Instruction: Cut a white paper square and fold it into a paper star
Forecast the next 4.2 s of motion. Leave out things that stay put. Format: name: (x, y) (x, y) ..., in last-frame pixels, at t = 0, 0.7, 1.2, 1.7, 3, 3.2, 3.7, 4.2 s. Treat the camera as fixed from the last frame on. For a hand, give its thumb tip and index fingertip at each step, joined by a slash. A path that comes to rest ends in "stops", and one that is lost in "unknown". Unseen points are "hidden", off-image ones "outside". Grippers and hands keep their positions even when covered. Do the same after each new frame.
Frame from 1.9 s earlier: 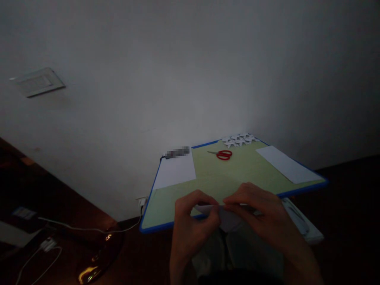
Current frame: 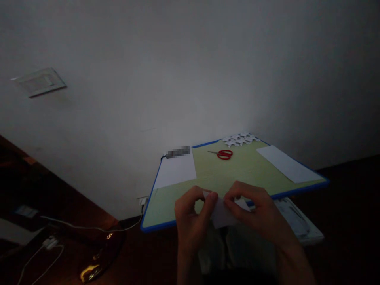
folded white paper: (222, 213) (210, 210) (209, 207) (212, 201) (220, 189) (220, 189) (224, 187) (230, 187)
left hand: (212, 194)/(211, 206) (187, 188)/(189, 199) (183, 185)/(186, 197) (181, 184)/(190, 192) (213, 192)/(214, 193) (212, 191)/(211, 185) (215, 193)/(210, 181) (217, 197)/(217, 187)
right hand: (226, 200)/(228, 209) (237, 201)/(237, 210) (235, 194)/(239, 204) (237, 191)/(243, 201) (225, 193)/(223, 173) (225, 195)/(224, 172) (235, 181)/(226, 173) (233, 177)/(232, 175)

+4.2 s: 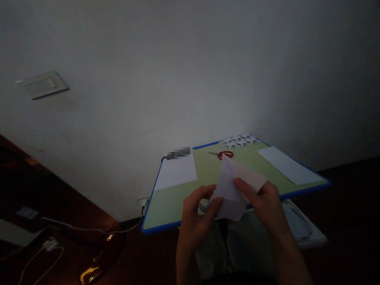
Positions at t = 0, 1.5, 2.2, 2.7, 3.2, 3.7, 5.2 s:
folded white paper: (232, 188) (233, 208) (216, 197) (225, 195) (222, 196) (221, 198) (212, 197)
left hand: (220, 198)/(219, 189) (224, 198)/(223, 199) (207, 186)/(209, 180) (226, 205)/(224, 174) (218, 192)/(210, 173) (216, 192)/(207, 174) (215, 192)/(190, 166)
right hand: (235, 179)/(235, 177) (235, 185)/(239, 166) (224, 189)/(224, 181) (228, 182)/(225, 175) (230, 182)/(225, 174) (229, 186)/(222, 180) (224, 193)/(220, 186)

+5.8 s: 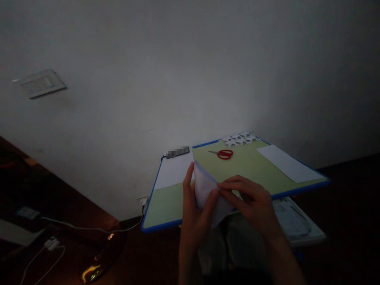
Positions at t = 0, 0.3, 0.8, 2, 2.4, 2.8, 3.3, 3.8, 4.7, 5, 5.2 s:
folded white paper: (212, 197) (212, 197) (212, 198) (211, 208) (211, 205) (211, 205) (211, 210) stops
left hand: (215, 190)/(191, 166) (207, 191)/(191, 167) (217, 192)/(192, 166) (208, 194)/(205, 179) (208, 190)/(204, 181) (206, 190)/(202, 181) (193, 188)/(199, 188) (184, 183)/(193, 190) stops
right hand: (220, 193)/(217, 187) (221, 192)/(218, 189) (222, 194)/(217, 189) (222, 195)/(216, 187) (222, 195)/(216, 190) (219, 196)/(217, 194) (220, 199)/(219, 201) (219, 201)/(219, 203) (219, 201)/(210, 199) stops

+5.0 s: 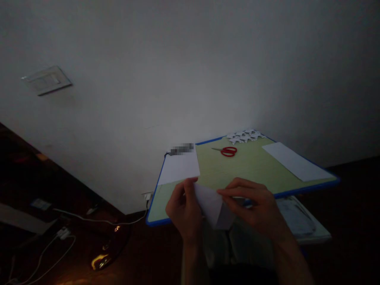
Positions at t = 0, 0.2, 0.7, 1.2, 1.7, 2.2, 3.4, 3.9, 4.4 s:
left hand: (188, 179)/(195, 182) (188, 180)/(196, 184) (185, 180)/(195, 188) (192, 177)/(199, 189) (188, 186)/(198, 183) (192, 181)/(200, 184) (190, 183)/(195, 186) (189, 179)/(194, 182) (189, 181)/(194, 186)
right hand: (224, 197)/(217, 196) (224, 197)/(216, 196) (225, 193)/(218, 191) (224, 192)/(218, 190) (229, 199)/(223, 197) stops

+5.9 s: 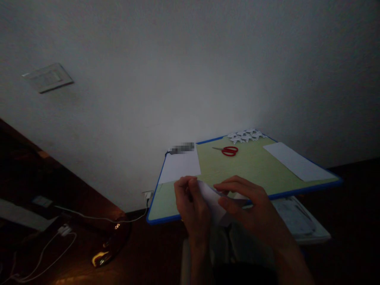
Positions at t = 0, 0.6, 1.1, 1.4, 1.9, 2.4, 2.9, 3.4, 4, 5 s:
folded white paper: (216, 206) (217, 205) (219, 206) (219, 206) (223, 202) (228, 203) (233, 206) (237, 197) (242, 191) (230, 202)
left hand: (190, 178)/(194, 181) (201, 180)/(205, 181) (203, 177)/(208, 185) (202, 177)/(207, 186) (207, 177)/(213, 191) (218, 182)/(216, 191) (224, 188)/(222, 195) (225, 189)/(222, 196) (222, 193)/(218, 208) (214, 180)/(216, 190)
right hand: (219, 197)/(214, 192) (220, 194)/(214, 187) (219, 192)/(211, 183) (219, 194)/(210, 185) (224, 187)/(217, 179) (231, 182)/(226, 174) (237, 178)/(233, 172) (242, 174)/(243, 168) (250, 170)/(253, 164) (235, 180)/(232, 174)

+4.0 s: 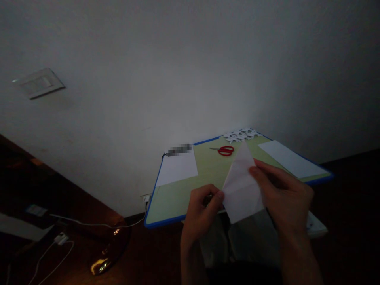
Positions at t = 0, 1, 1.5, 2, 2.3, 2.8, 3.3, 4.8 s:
folded white paper: (243, 188) (233, 200) (232, 199) (228, 202) (226, 204) (225, 208) (222, 209) (227, 183)
left hand: (225, 191)/(221, 206) (216, 179)/(218, 189) (211, 176)/(211, 171) (207, 174)/(211, 182) (202, 173)/(205, 175) (202, 173)/(207, 182) (199, 175)/(204, 181) (210, 179)/(213, 173)
right hand: (250, 168)/(253, 162) (237, 178)/(233, 172) (235, 178)/(231, 172) (228, 183)/(222, 178) (227, 183)/(222, 179) (220, 188)/(214, 183) (221, 192)/(214, 185) (236, 175)/(235, 160)

